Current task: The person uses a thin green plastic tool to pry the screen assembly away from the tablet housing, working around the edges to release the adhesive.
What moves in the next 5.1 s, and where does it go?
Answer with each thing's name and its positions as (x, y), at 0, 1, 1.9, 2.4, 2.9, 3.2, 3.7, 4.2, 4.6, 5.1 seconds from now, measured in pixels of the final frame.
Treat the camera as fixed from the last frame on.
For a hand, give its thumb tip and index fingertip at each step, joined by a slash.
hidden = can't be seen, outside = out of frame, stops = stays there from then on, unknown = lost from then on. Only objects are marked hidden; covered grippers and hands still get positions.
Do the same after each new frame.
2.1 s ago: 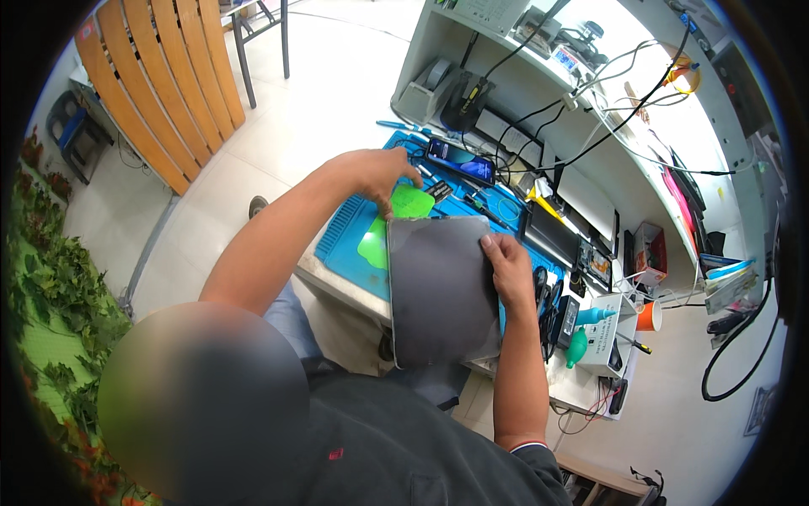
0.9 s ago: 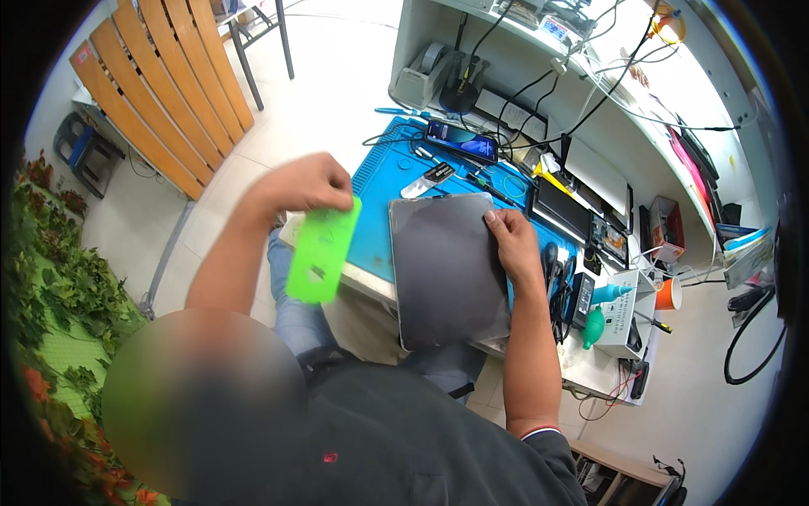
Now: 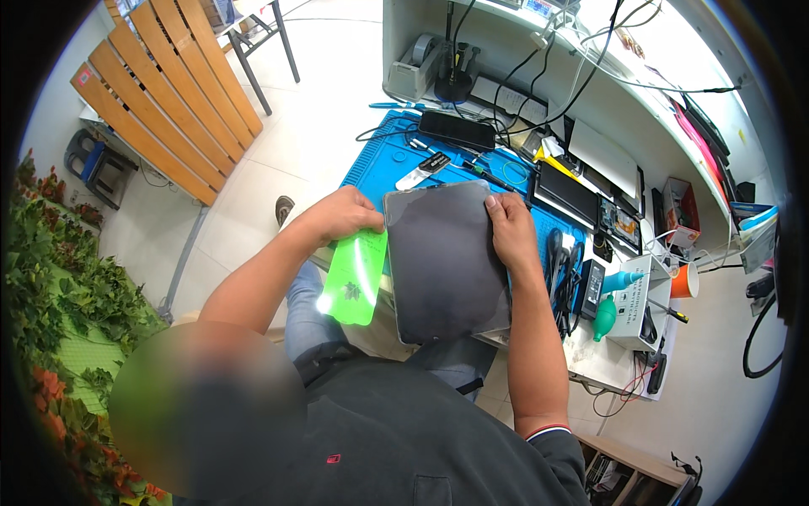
green plastic pry card: (355, 275) (365, 270) (367, 256) (360, 254) (363, 249) (359, 234) (360, 213) stops
left hand: (380, 228)/(375, 234) (379, 220)/(374, 229) (376, 209)/(371, 216) (374, 206)/(369, 214) (378, 201)/(371, 208) (376, 188)/(365, 192) (388, 178)/(391, 170) (406, 181)/(402, 185) (407, 182)/(396, 189) (410, 181)/(398, 191)

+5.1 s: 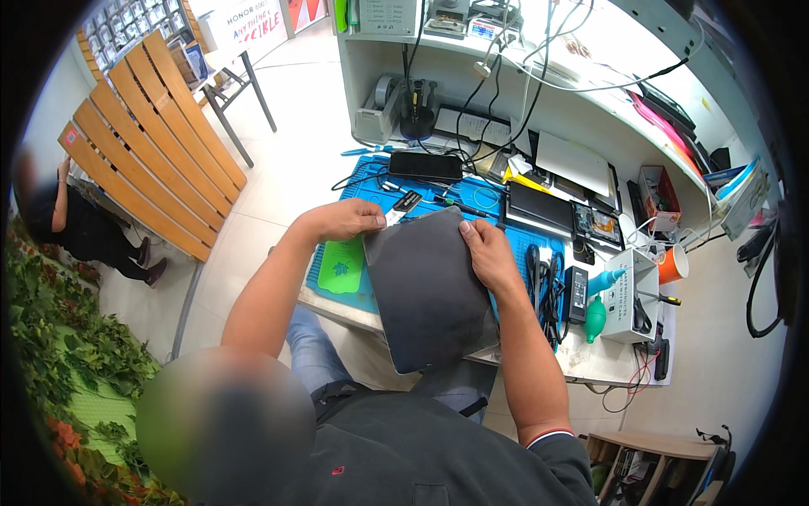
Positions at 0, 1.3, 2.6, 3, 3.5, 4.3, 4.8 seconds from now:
left hand: (387, 222)/(378, 233) (383, 223)/(387, 230) (381, 227)/(392, 217) (379, 226)/(392, 207) (381, 231)/(391, 209) (380, 223)/(393, 215) (381, 225)/(391, 217)

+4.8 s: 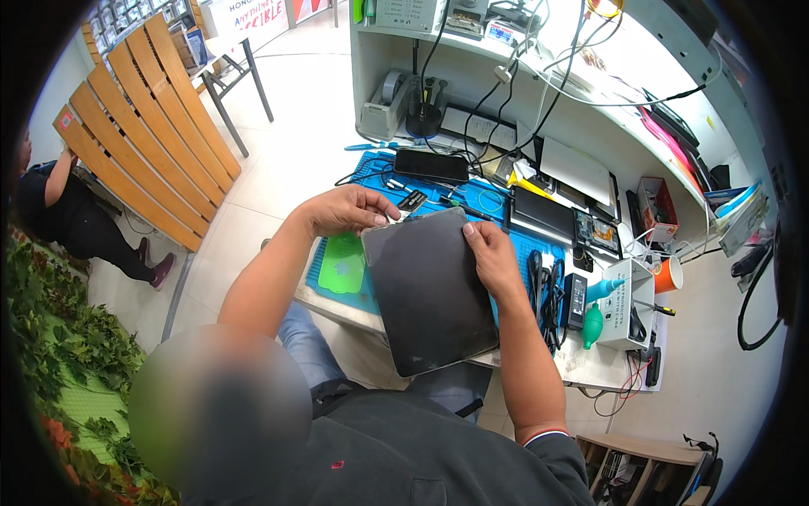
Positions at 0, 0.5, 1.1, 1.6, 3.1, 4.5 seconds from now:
tablet screen assembly: (429, 291) (431, 290) (435, 291) (447, 287) (435, 294) (438, 312)
tablet housing with battery: hidden hidden (380, 321) (386, 320) (379, 258) (394, 298)
left hand: (386, 224)/(396, 217) (382, 234)/(390, 224) (376, 239)/(383, 223) (377, 258)/(386, 225) (384, 301)/(370, 278) (394, 317)/(386, 324)
right hand: (467, 226)/(465, 234) (461, 238)/(462, 238) (461, 238)/(458, 230) (471, 232)/(467, 223) (464, 242)/(452, 238) (471, 275)/(483, 270)

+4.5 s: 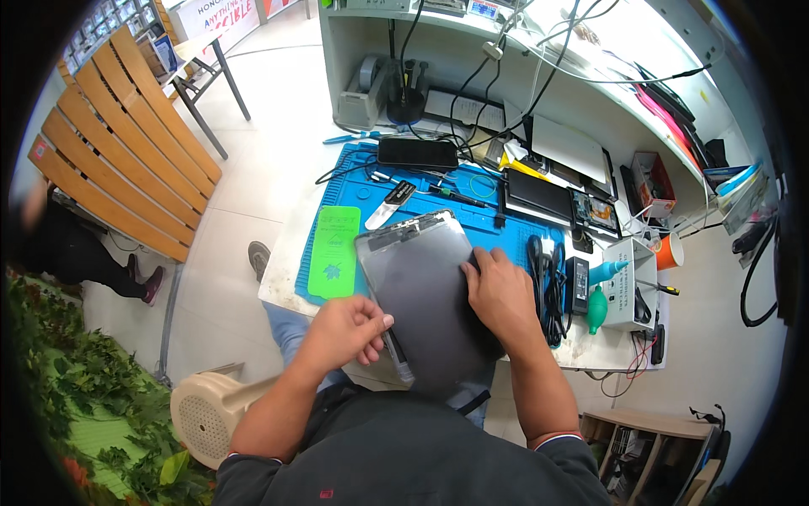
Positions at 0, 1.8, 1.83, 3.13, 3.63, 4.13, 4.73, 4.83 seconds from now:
tablet screen assembly: (436, 307) (438, 296) (438, 296) (438, 301) (442, 298) (440, 297) stops
tablet housing with battery: (388, 297) (404, 247) stops
left hand: (390, 318)/(382, 326) (374, 273)/(372, 267) (374, 268)/(374, 262) (414, 228)/(464, 221) (385, 273)/(383, 247) (391, 271)/(380, 254) (382, 251)/(381, 232) (383, 254)/(380, 232)
right hand: (468, 266)/(480, 260) (501, 276)/(496, 268) (501, 278)/(496, 268) (496, 281)/(490, 266) (496, 275)/(491, 267) (492, 265)/(491, 264) (491, 252)/(485, 254) (492, 251)/(486, 253)

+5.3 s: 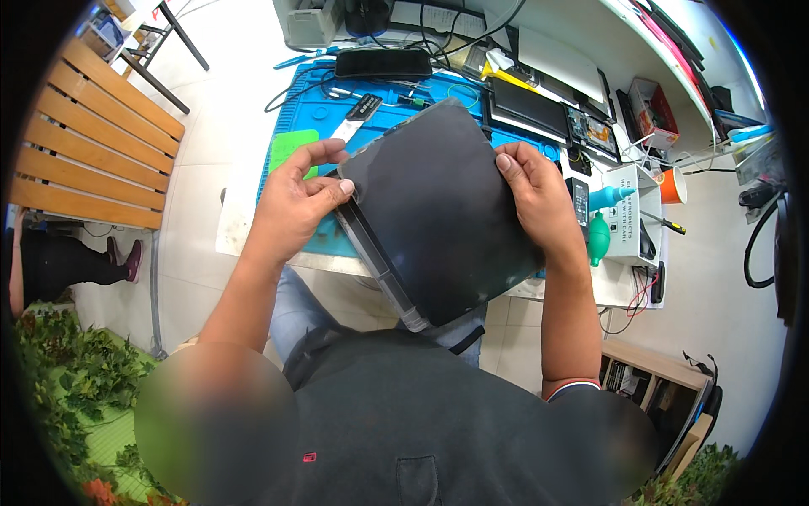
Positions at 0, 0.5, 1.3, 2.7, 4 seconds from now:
tablet screen assembly: (441, 211) (455, 204) (473, 203) (460, 109) (386, 243)
tablet housing with battery: (377, 259) (375, 243) (378, 223) (460, 288) (460, 288)
left hand: (352, 183)/(339, 147) (388, 291)/(390, 296) (387, 276)/(371, 296) (432, 187)/(366, 119) (378, 206)/(328, 106)
right hand: (499, 156)/(491, 157) (512, 150)/(506, 153) (529, 156)/(524, 158) (435, 171)/(439, 176) (422, 332)/(436, 319)

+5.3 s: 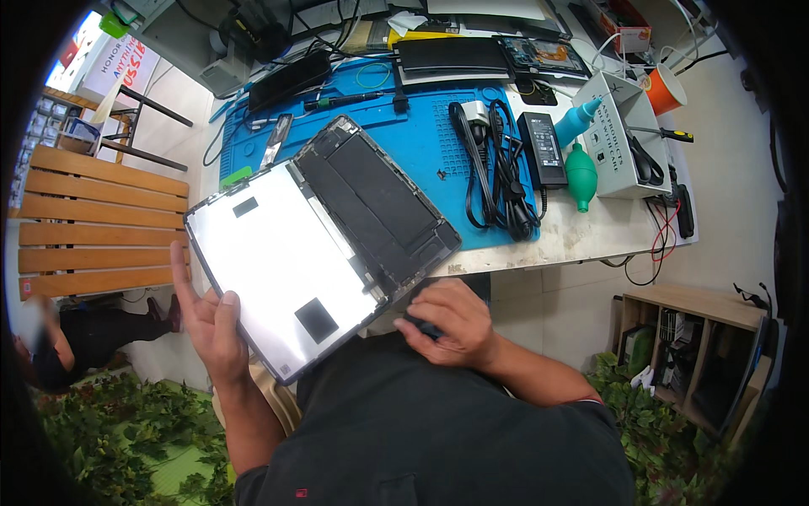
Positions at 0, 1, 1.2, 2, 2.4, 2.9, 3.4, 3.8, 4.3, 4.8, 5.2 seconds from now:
tablet screen assembly: (281, 268) (286, 275) (286, 275) (300, 180) (309, 177) stops
tablet housing with battery: (375, 206) (364, 216) (364, 219) (394, 195) (388, 206) (395, 205) (396, 205) (400, 205) (400, 205) (398, 200) (395, 195)
left hand: (229, 298)/(181, 248) (239, 303)/(203, 257) (236, 300)/(210, 253) (249, 178)/(254, 145) (259, 166)/(263, 139) (264, 159)/(264, 135) (262, 157)/(262, 136) (252, 162)/(252, 142) (247, 167)/(246, 149) (242, 167)/(240, 150) (238, 167)/(239, 153)
right hand: (404, 319)/(413, 307) (410, 295)/(390, 295) (407, 300)/(386, 294) (374, 274)/(362, 261) (374, 302)/(366, 282) (412, 291)/(399, 294) (416, 290)/(401, 295) (407, 311)/(392, 312) (408, 340)/(411, 335) (385, 309)/(373, 280) (391, 307)/(382, 281)

